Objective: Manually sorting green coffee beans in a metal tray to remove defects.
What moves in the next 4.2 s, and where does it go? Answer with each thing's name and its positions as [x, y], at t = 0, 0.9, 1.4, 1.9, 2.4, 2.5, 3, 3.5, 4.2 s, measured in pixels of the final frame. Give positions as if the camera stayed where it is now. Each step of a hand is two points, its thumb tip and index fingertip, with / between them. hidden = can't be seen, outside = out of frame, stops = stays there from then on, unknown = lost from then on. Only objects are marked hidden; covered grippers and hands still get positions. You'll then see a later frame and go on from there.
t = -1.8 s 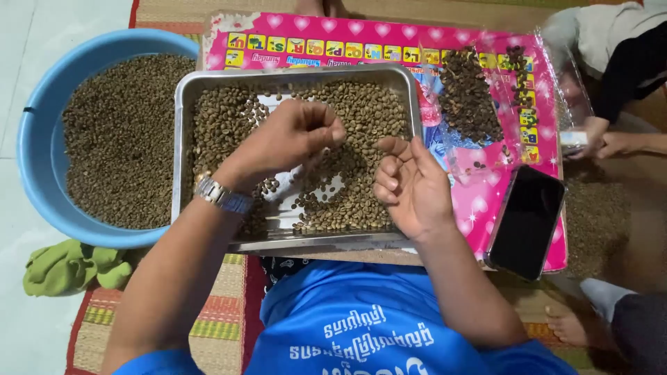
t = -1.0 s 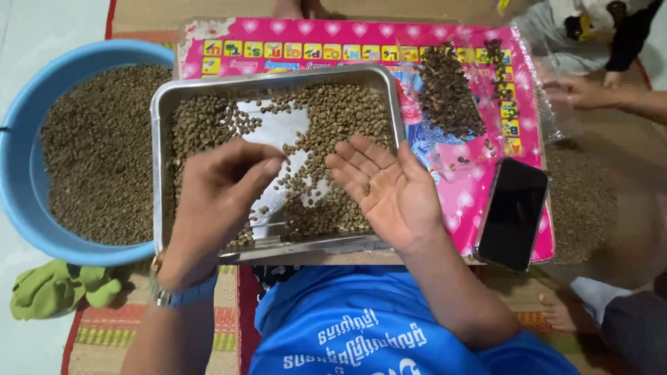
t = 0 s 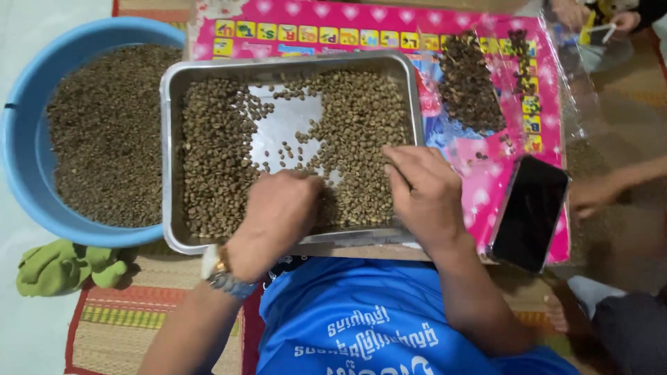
left hand: [310, 197]/[318, 191] [298, 153]/[298, 146] [260, 82]/[273, 77] [310, 108]/[321, 101] [274, 146]/[280, 138] [308, 151]/[318, 145] [263, 202]/[269, 201] [301, 146]/[308, 151] [297, 186]/[305, 178]
right hand: [385, 167]/[380, 152] [362, 205]/[361, 200] [367, 215]/[364, 205] [358, 214]/[359, 205] stops

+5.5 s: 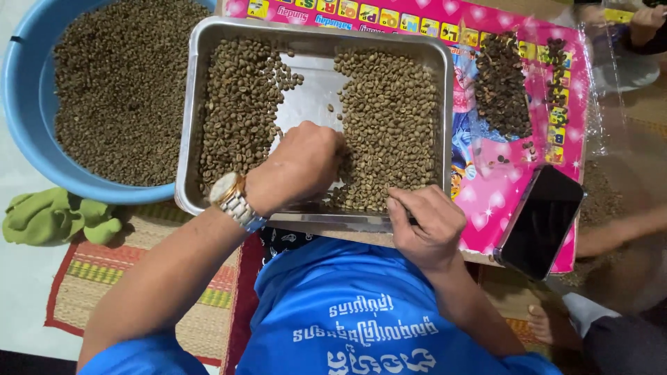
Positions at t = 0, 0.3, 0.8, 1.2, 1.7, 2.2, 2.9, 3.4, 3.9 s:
left hand: [333, 165]/[341, 163] [333, 156]/[344, 152] [313, 134]/[327, 115] [282, 178]/[302, 153] [266, 191]/[273, 190] [329, 164]/[344, 145] [326, 178]/[332, 182] [350, 157]/[356, 159] [339, 158]/[339, 159]
right hand: [391, 195]/[387, 192] [395, 193]/[388, 189] [399, 196]/[390, 190] [399, 196]/[391, 189] [400, 194]/[391, 186] [403, 192]/[394, 185] [399, 195]/[391, 188] [372, 202]/[378, 192] [364, 228]/[386, 210]

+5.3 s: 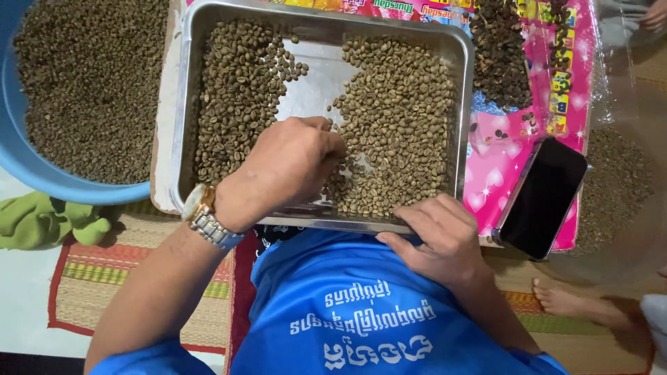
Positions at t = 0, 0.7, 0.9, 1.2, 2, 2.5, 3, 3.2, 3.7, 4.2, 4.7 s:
left hand: [324, 158]/[339, 161] [357, 170]/[361, 177] [368, 159]/[364, 165] [490, 70]/[485, 88] [328, 129]/[331, 128] [262, 140]/[266, 137] [307, 134]/[312, 139] [333, 118]/[341, 129] [329, 114]/[333, 117] [427, 96]/[438, 85] [413, 74]/[416, 84]

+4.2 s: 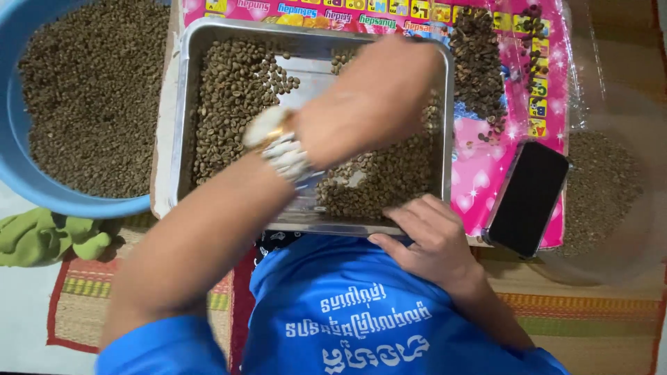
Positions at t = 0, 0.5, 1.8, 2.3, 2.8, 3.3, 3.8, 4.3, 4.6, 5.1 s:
left hand: [408, 101]/[418, 91] [392, 81]/[397, 91] [304, 128]/[310, 130] [465, 71]/[461, 91] [300, 141]/[302, 145] [306, 136]/[301, 139] [499, 56]/[516, 55] [308, 158]/[328, 147] [337, 171]/[372, 156] [235, 202]/[232, 196]
right hand: [375, 233]/[386, 214] [378, 234]/[384, 212] [373, 235]/[381, 213] [370, 236]/[378, 217] [368, 235]/[381, 217] [367, 234]/[380, 217] [376, 237]/[384, 220] [364, 221]/[374, 200] [376, 199]/[372, 187] [372, 203]/[371, 195]

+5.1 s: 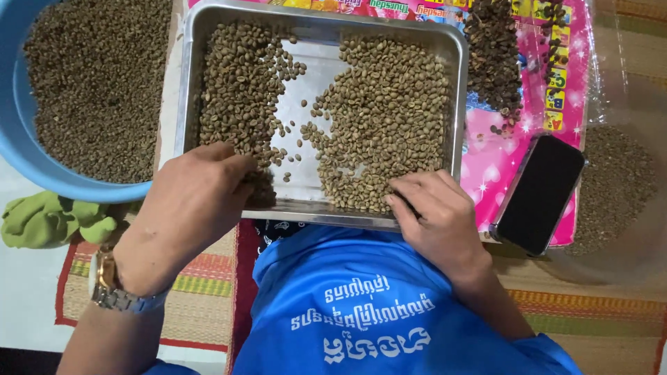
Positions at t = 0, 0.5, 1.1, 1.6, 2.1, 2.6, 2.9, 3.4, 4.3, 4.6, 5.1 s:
left hand: [248, 186]/[245, 180] [298, 173]/[319, 139] [268, 216]/[278, 205] [287, 229]/[282, 214] [222, 161]/[232, 169] [209, 178]/[207, 175] [174, 173]/[176, 174] [301, 128]/[302, 113] [266, 160]/[271, 152] [264, 179]/[268, 182] [280, 168]/[293, 171]
right hand: [388, 193]/[388, 185] [392, 197]/[391, 182] [354, 169]/[338, 159] [277, 149]/[262, 139] [308, 139]/[303, 141] [269, 120]/[269, 120] [267, 133]/[265, 135] [320, 75]/[284, 103] [484, 54]/[481, 14] [321, 149]/[309, 150] [320, 141]/[314, 139]

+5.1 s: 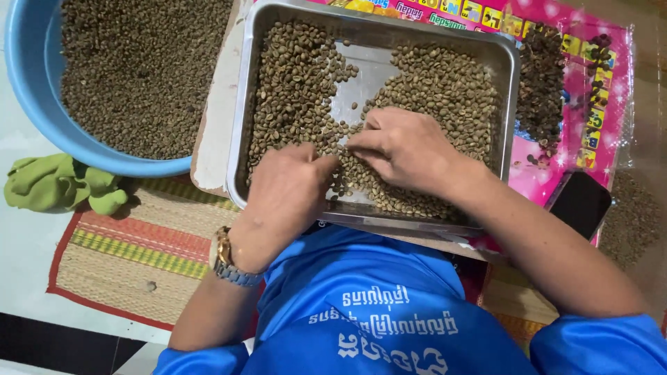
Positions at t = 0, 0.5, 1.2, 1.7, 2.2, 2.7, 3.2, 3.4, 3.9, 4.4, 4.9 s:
left hand: [319, 168]/[330, 172] [312, 156]/[318, 166] [337, 144]/[339, 148] [364, 128]/[361, 128] [370, 119]/[380, 106] [306, 163]/[307, 155] [325, 173]/[327, 178] [325, 173]/[324, 178] [280, 164]/[277, 158] [292, 163]/[293, 159] [294, 169]/[293, 164]
right hand: [361, 146]/[354, 143] [365, 146]/[359, 149] [407, 102]/[384, 104] [419, 85]/[380, 103] [480, 72]/[424, 97] [521, 100]/[531, 59] [376, 143]/[373, 146] [376, 140]/[369, 144] [605, 102]/[602, 99] [361, 142]/[358, 141] [323, 139]/[327, 137]

